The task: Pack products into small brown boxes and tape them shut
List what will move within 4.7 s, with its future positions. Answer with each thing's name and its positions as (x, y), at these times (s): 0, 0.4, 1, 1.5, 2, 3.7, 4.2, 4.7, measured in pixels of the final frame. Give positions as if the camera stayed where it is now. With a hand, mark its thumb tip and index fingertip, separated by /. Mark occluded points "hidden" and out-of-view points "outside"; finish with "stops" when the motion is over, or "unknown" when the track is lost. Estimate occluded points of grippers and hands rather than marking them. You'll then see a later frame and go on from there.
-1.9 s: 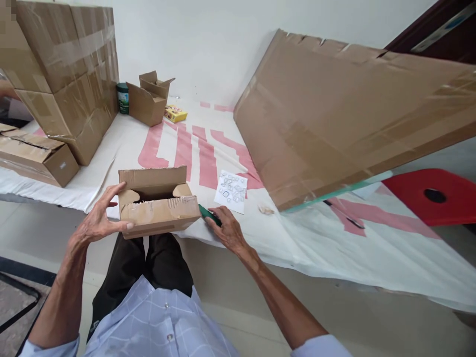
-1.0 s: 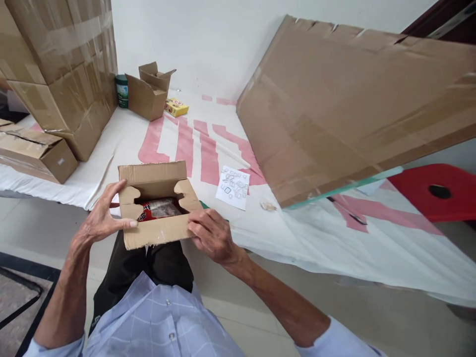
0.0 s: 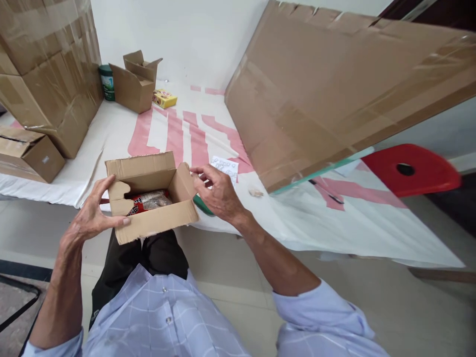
small brown cardboard box: (151, 198) (152, 199) (150, 205) (149, 206) (153, 208) (155, 190) stops
red snack packet: (149, 201) (149, 201) (148, 206) (144, 209) hidden (136, 120) (136, 134) (140, 125)
left hand: (131, 218)/(117, 175) (132, 219)/(118, 175) (131, 231)/(117, 181) (118, 242)/(114, 183) (118, 242)/(112, 186) (123, 131)/(114, 121) (127, 132)/(118, 137) (130, 124)/(114, 126)
right hand: (194, 179)/(186, 174) (187, 189)/(176, 192) (161, 210)/(158, 204) (156, 208)/(152, 204) unknown

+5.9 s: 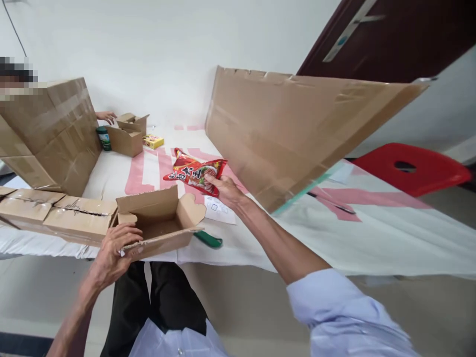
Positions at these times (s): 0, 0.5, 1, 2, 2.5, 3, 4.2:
small brown cardboard box: (158, 224) (160, 219) (158, 199) (144, 189) (132, 189) (128, 188) (135, 146)
red snack packet: (195, 173) (139, 151) (129, 161) (129, 161) (129, 161) (129, 161) hidden
left hand: (142, 247)/(144, 243) (138, 246)/(143, 245) (133, 222)/(145, 213) (125, 198)/(131, 191) (118, 210)/(117, 196) (118, 208)/(116, 193) (123, 210)/(124, 197)
right hand: (201, 176)/(206, 179) (152, 148)/(156, 149) (203, 213)/(187, 198) (163, 213)/(169, 209) (146, 208)/(156, 199) (138, 221)/(129, 207) (135, 166)/(138, 161)

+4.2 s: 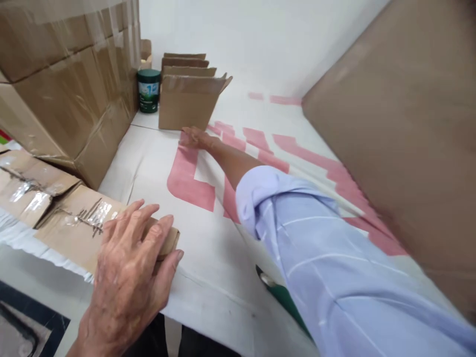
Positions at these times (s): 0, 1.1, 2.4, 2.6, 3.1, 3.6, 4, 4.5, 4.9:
green utility knife: (283, 298) (283, 298) (301, 322) (311, 328) outside outside hidden hidden hidden
small brown cardboard box: (100, 233) (175, 276) (235, 326) (217, 305) (145, 274) (142, 261) (144, 251) (151, 257) (151, 256)
left hand: (170, 246)/(181, 222) (105, 313)/(90, 230) outside/(157, 283) outside/(138, 263) outside/(90, 271) (68, 347)/(83, 270) (81, 316)/(92, 252) outside/(101, 242) outside/(104, 241)
right hand: (178, 137)/(183, 130) (215, 298)/(188, 248) (291, 324)/(287, 307) (300, 327)/(293, 309) outside/(315, 338) (307, 334)/(295, 311) outside/(317, 356) outside outside

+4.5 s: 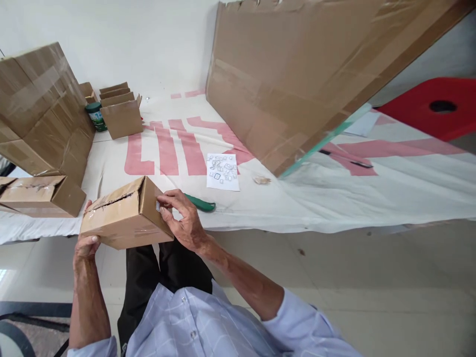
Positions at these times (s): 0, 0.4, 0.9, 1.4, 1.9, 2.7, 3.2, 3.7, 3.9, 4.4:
right hand: (161, 208)/(153, 201) (164, 209)/(157, 205) (167, 210)/(162, 208) (164, 211)/(161, 209) (158, 213)/(163, 209) (160, 211)/(163, 208) (160, 210)/(163, 208) (157, 214)/(161, 209) (158, 209)/(161, 209) (159, 211)/(162, 215)

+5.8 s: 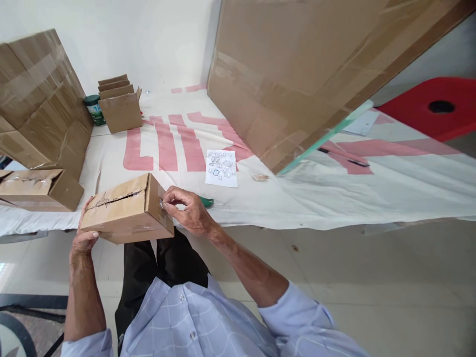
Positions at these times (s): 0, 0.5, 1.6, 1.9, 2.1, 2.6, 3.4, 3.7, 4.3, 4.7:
small brown cardboard box: (127, 210) (126, 210) (125, 210) (124, 210) (125, 211) (125, 211) (143, 212) (142, 216) stops
small white sticker: (162, 203) (163, 202) (212, 184) (237, 175) (232, 173) hidden hidden hidden hidden hidden
left hand: (99, 232)/(93, 199) (97, 232)/(94, 199) (99, 228)/(93, 196) (104, 227)/(95, 196) (104, 226)/(95, 196) (106, 226)/(95, 195) (127, 241)/(106, 207) (128, 245)/(107, 214) (129, 249)/(113, 218) (127, 249)/(113, 215)
right hand: (162, 205)/(168, 210) (162, 202)/(168, 205) (212, 182)/(211, 187) (238, 176)/(234, 180) (233, 176)/(229, 179) (227, 178)/(224, 180) (179, 197)/(174, 187) (172, 207)/(165, 198) (164, 187)/(164, 189) (187, 194)/(189, 190)

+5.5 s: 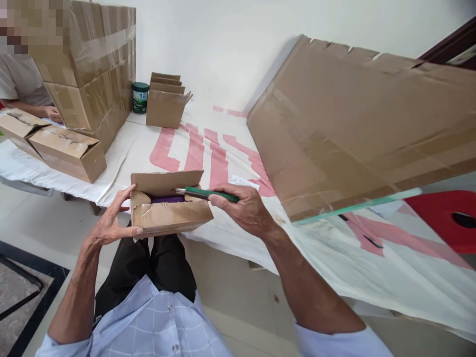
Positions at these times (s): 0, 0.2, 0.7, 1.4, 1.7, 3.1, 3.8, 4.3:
green utility knife: (209, 193) (198, 191) (214, 203) (229, 214) stops
small brown cardboard box: (170, 206) (169, 206) (168, 204) (171, 206) (170, 207) (175, 209) (178, 209) (180, 210)
purple tissue pack: (167, 199) (167, 199) (167, 199) (167, 199) (167, 199) (166, 209) (176, 189) (192, 177)
left hand: (143, 229)/(137, 185) (142, 230)/(136, 185) (142, 229)/(134, 180) (142, 216)/(135, 179) (149, 226)/(136, 178) (159, 216)/(153, 188) (155, 224)/(146, 174) (159, 194)/(147, 153)
right hand: (211, 194)/(209, 196) (196, 193)/(196, 198) (214, 202)/(214, 201) (199, 221)/(193, 228) (194, 228)/(193, 217) (176, 207)/(173, 209) (189, 177)/(187, 186) (197, 157)/(201, 163)

